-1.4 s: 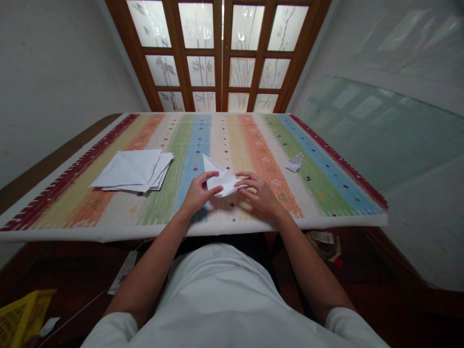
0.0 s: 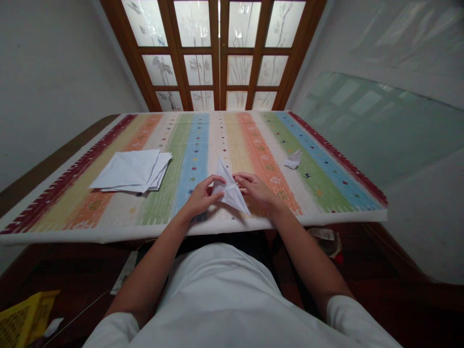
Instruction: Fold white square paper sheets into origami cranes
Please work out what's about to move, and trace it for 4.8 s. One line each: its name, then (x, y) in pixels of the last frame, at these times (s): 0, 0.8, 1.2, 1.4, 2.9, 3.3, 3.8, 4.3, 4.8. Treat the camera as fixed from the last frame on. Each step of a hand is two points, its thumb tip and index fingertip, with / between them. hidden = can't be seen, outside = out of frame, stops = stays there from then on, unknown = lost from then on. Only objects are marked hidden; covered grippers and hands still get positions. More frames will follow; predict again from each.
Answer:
partly folded white origami paper: (231, 189) (227, 189) (232, 189) (234, 190) (229, 179) (233, 189) stops
left hand: (225, 194)/(225, 185) (224, 192)/(229, 177) (226, 195)/(230, 183) (227, 200)/(232, 185) (221, 189)/(223, 183) (224, 202)/(229, 199) (226, 198)/(225, 199) (224, 194)/(227, 194) (224, 195)/(228, 185)
right hand: (231, 181)/(228, 181) (225, 179)/(228, 180) (228, 180)/(231, 177) (231, 180)/(233, 180) (241, 185)/(232, 177) (239, 208)/(235, 205) (236, 193)/(234, 195) (236, 188)/(232, 183) (235, 183)/(231, 181)

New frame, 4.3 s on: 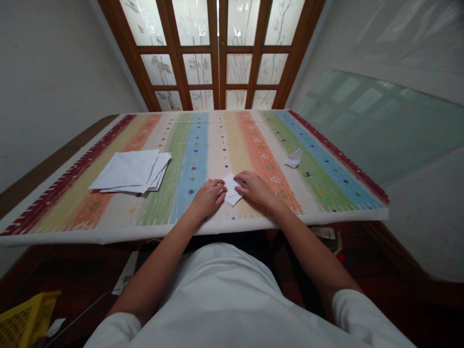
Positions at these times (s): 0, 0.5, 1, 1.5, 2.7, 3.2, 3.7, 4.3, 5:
left hand: (224, 193)/(227, 194) (224, 194)/(228, 184) (224, 194)/(229, 180) (225, 194)/(228, 189) (222, 196)/(223, 188) (224, 194)/(224, 183) (229, 206)/(227, 200) (224, 195)/(227, 192) (224, 195)/(229, 187)
right hand: (236, 188)/(232, 183) (235, 183)/(231, 180) (237, 185)/(232, 186) (237, 186)/(234, 188) (236, 198)/(235, 187) (238, 189)/(242, 190) (235, 197)/(234, 198) (236, 187)/(232, 179) (234, 188)/(230, 190)

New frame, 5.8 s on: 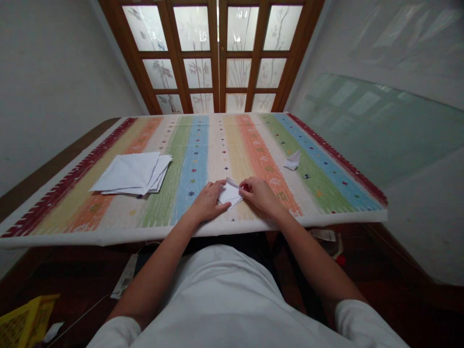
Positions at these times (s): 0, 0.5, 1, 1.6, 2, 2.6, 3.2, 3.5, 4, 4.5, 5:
left hand: (227, 204)/(228, 184) (228, 205)/(231, 186) (228, 205)/(229, 188) (231, 206)/(226, 186) (230, 202)/(226, 182) (230, 198)/(226, 181) (229, 196)/(227, 181) (225, 196)/(226, 181) (225, 191)/(227, 177) (220, 189)/(227, 179) (228, 196)/(231, 184)
right hand: (241, 192)/(239, 190) (240, 188)/(239, 189) (240, 185)/(239, 187) (238, 178)/(238, 182) (227, 194)/(230, 195) (228, 197)/(230, 196) (231, 194)/(231, 193) (233, 185)/(231, 176) (232, 186)/(231, 183) (233, 191)/(224, 183) (228, 190)/(229, 187)

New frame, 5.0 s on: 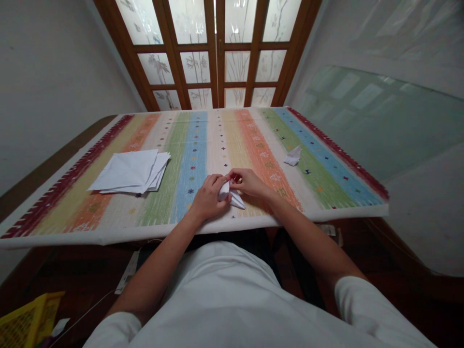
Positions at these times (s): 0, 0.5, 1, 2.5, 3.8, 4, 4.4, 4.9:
partly folded white origami paper: (228, 193) (229, 195) (232, 196) (228, 190) (230, 187) (229, 185) (225, 182) (224, 178)
left hand: (228, 193)/(230, 181) (226, 184)/(225, 184) (230, 199)/(233, 189) (220, 194)/(225, 189) (220, 192)/(224, 188) (225, 195)/(225, 186) (226, 195)/(221, 186) (226, 193)/(219, 178)
right hand: (228, 187)/(228, 184) (227, 189)/(225, 184) (230, 186)/(228, 187) (235, 190)/(233, 190) (242, 185)/(237, 184) (240, 182)/(237, 183) (234, 175)/(228, 169) (228, 169)/(231, 168)

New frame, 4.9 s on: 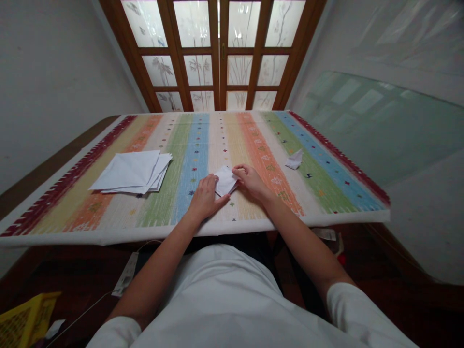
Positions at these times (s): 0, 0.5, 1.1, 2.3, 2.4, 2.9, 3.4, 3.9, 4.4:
partly folded white origami paper: (225, 181) (222, 178) (220, 178) (224, 186) (224, 186) (228, 189) stops
left hand: (227, 195)/(220, 180) (225, 190)/(219, 178) (223, 186)/(219, 180) (215, 185)/(222, 179) (215, 185)/(222, 179) (220, 188)/(225, 179) (219, 189)/(225, 182) (218, 189)/(223, 187) (216, 192)/(222, 187)
right hand: (229, 171)/(233, 171) (225, 180)/(225, 183) (222, 188)/(220, 182) (228, 184)/(225, 177) (227, 186)/(224, 181) (230, 181)/(220, 176) (227, 189)/(226, 184) (227, 189)/(229, 187) (233, 183)/(228, 183)

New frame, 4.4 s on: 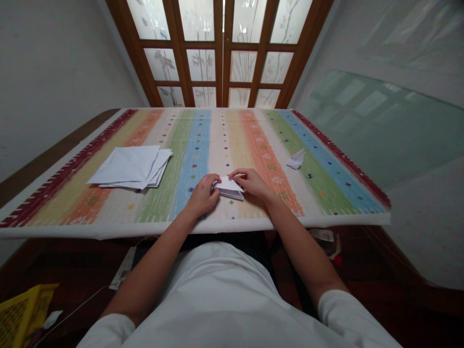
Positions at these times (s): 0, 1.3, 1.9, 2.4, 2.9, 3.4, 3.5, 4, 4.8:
partly folded white origami paper: (228, 188) (225, 190) (225, 188) (224, 188) (218, 188) (216, 180) stops
left hand: (215, 190)/(221, 184) (213, 191)/(220, 190) (214, 185)/(218, 175) (216, 185)/(220, 187) (215, 175)/(220, 181) (215, 175)/(218, 173) (213, 174)/(216, 172) (212, 173)/(216, 171) (210, 182)/(217, 172)
right hand: (233, 181)/(228, 181) (233, 189)/(226, 190) (230, 180)/(228, 180) (227, 184)/(230, 183) (222, 185)/(220, 177) (221, 190)/(219, 180) (221, 190)/(219, 181) (225, 186)/(221, 178) (227, 188)/(221, 181)

